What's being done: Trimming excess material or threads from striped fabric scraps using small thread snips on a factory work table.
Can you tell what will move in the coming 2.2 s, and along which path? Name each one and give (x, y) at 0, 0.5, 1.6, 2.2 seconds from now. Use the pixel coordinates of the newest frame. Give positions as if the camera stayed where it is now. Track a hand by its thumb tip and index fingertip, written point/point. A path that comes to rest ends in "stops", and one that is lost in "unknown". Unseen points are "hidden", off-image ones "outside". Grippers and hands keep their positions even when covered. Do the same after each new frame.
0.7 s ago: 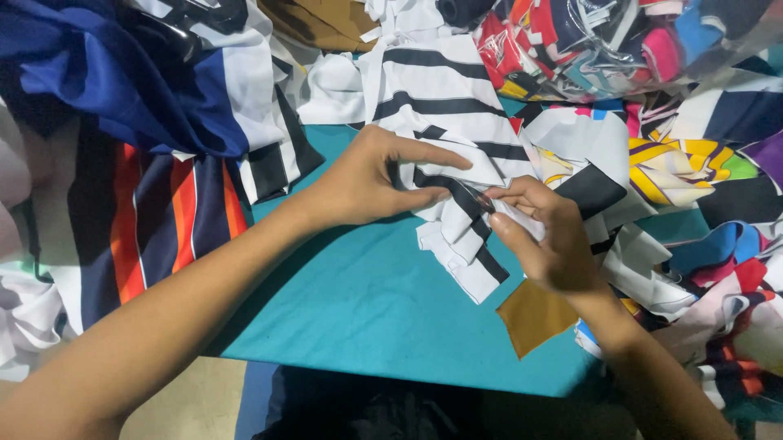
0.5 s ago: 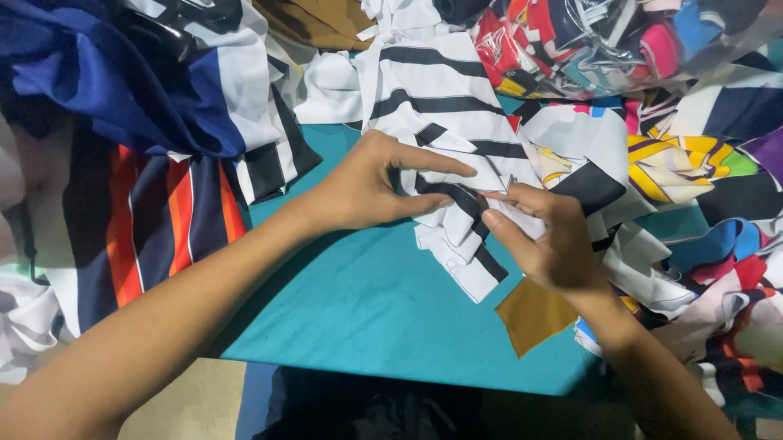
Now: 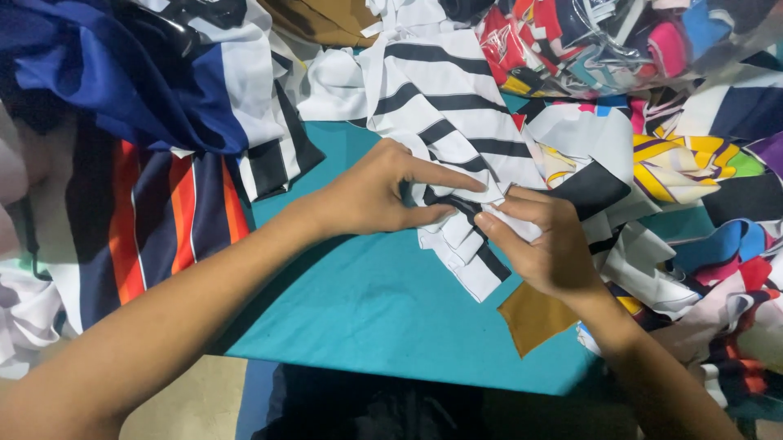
left hand: (448, 210)/(481, 190) (450, 212)/(483, 190) (450, 221)/(485, 197) (455, 226)/(488, 197)
right hand: (483, 214)/(493, 204) (480, 214)/(499, 242) stops

